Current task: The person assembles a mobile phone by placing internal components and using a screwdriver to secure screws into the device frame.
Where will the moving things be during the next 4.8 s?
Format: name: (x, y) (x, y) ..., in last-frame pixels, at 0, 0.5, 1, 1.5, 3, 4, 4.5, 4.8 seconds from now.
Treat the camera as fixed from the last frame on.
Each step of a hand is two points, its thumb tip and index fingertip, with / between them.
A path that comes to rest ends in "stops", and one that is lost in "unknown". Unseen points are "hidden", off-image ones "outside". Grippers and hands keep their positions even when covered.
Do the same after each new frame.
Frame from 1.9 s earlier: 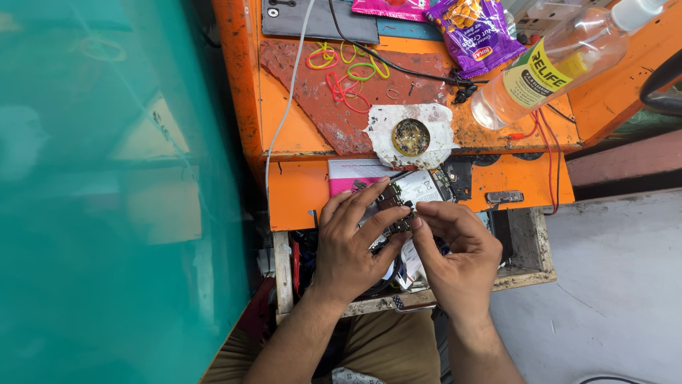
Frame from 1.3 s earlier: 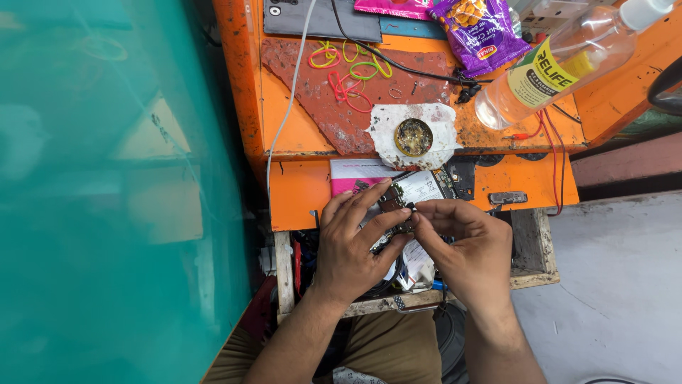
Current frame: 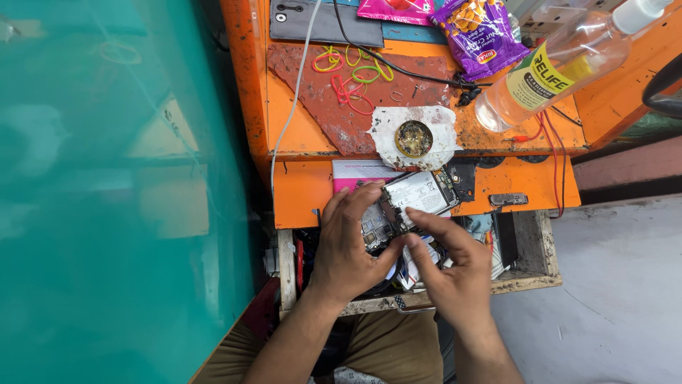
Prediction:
opened smartphone with white battery: (410, 204) (400, 203) (403, 202) (401, 204) (407, 200) (401, 194) (401, 197) (398, 209)
green phone motherboard: (392, 214) (364, 216) (365, 217) (368, 221) (366, 200) (358, 204) (358, 202) (363, 216)
left hand: (408, 239)/(375, 191) (368, 256)/(340, 196) (370, 250)/(350, 200) (375, 251)/(348, 198) (360, 243)/(354, 183) (362, 244)/(342, 187) (359, 241)/(354, 193) (364, 244)/(355, 198)
right hand: (409, 238)/(412, 216) (366, 255)/(370, 236) (367, 250)/(374, 236) (385, 258)/(404, 227) (380, 240)/(354, 209) (376, 241)/(356, 211) (370, 249)/(354, 214) (371, 254)/(390, 193)

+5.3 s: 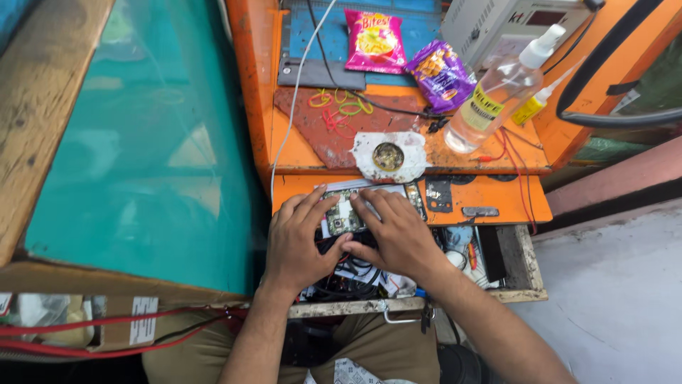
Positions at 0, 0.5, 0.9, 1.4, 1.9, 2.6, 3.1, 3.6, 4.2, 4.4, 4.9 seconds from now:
right hand: (345, 247)/(355, 196) (345, 246)/(351, 194) (347, 247)/(349, 192) (345, 245)/(352, 194) (349, 248)/(353, 191) (360, 244)/(360, 193) (379, 235)/(377, 211) stops

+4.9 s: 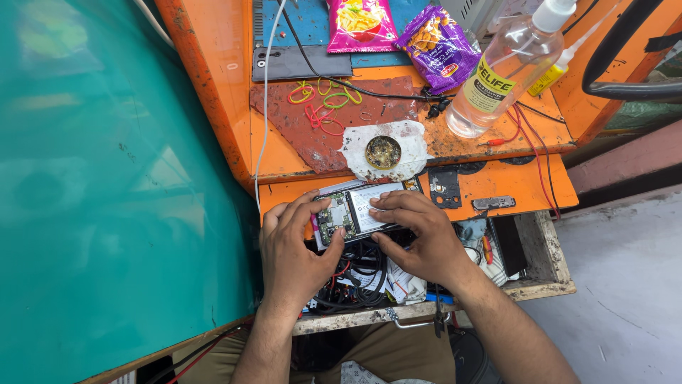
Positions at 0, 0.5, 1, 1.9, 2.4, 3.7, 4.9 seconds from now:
black motherboard cover plate: (445, 188) (445, 188) (445, 188) (441, 188) (446, 196) (334, 212) (341, 215)
left hand: (340, 233)/(326, 205) (340, 233)/(326, 206) (340, 233)/(327, 205) (339, 239)/(322, 191) (341, 245)/(318, 213) (337, 247)/(305, 194) (331, 235)/(319, 189)
right hand: (375, 239)/(371, 216) (375, 239)/(371, 217) (376, 239)/(372, 217) (443, 229)/(447, 199) (461, 215)/(457, 206) (345, 242)/(330, 224) (339, 252)/(348, 215)

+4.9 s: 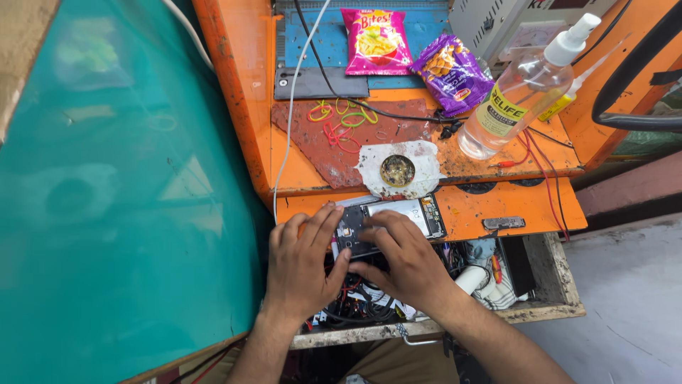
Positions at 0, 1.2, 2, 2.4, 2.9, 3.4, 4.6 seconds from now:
left hand: (347, 253)/(337, 207) (348, 256)/(339, 213) (355, 258)/(335, 206) (360, 260)/(335, 202) (362, 261)/(337, 208) (362, 262)/(339, 210) (353, 259)/(340, 207)
right hand: (354, 270)/(363, 233) (361, 256)/(356, 224) (352, 257)/(352, 224) (356, 261)/(342, 237) (352, 269)/(341, 239) (369, 264)/(350, 246) (397, 242)/(383, 229)

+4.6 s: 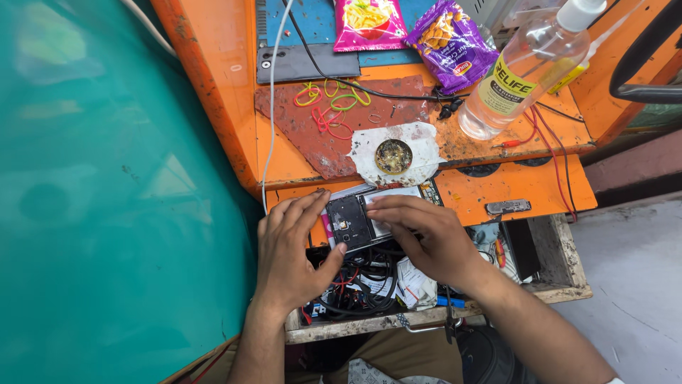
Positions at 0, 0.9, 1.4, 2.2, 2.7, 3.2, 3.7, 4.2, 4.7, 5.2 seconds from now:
small narrow phone speaker cover: (508, 207) (508, 207) (508, 207) (508, 207) (508, 207) (508, 207) (492, 208) (474, 210) (431, 210) (429, 209)
left hand: (342, 248)/(325, 194) (335, 262)/(325, 191) (346, 258)/(327, 195) (344, 250)/(327, 194) (347, 250)/(328, 192) (346, 252)/(326, 193) (350, 250)/(326, 180) (358, 250)/(335, 191) stops
right hand: (387, 228)/(372, 216) (370, 256)/(367, 236) (367, 256)/(352, 245) (362, 256)/(344, 241) (366, 261)/(346, 238) (362, 255)/(341, 234) (489, 215)/(490, 196) (487, 232)/(474, 220) (440, 240)/(439, 226) (427, 241)/(426, 218)

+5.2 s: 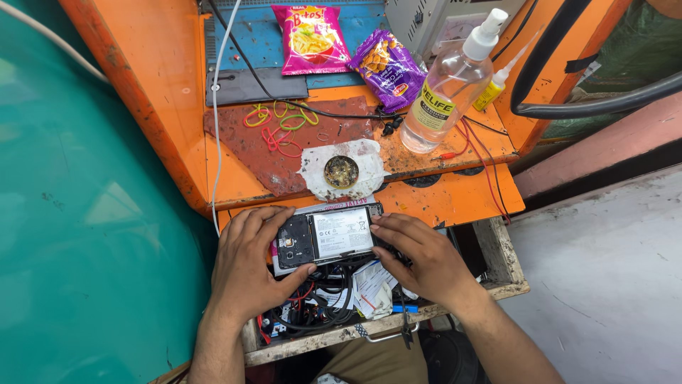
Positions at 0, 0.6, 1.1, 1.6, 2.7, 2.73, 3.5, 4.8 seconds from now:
metal precision screwdriver: hidden hidden hidden hidden hidden hidden (269, 289) (412, 251)
left hand: (310, 269)/(288, 210) (310, 269)/(286, 210) (310, 269)/(284, 211) (308, 268)/(284, 211) (311, 265)/(288, 210) (311, 265)/(288, 209) (252, 331)/(250, 297) (205, 200)/(269, 178)
right hand: (376, 253)/(374, 230) (367, 258)/(367, 233) (370, 239)/(375, 229) (376, 236)/(372, 214) (405, 242)/(401, 225) (404, 244)/(400, 228) (281, 345)/(262, 301) (388, 252)/(389, 239)

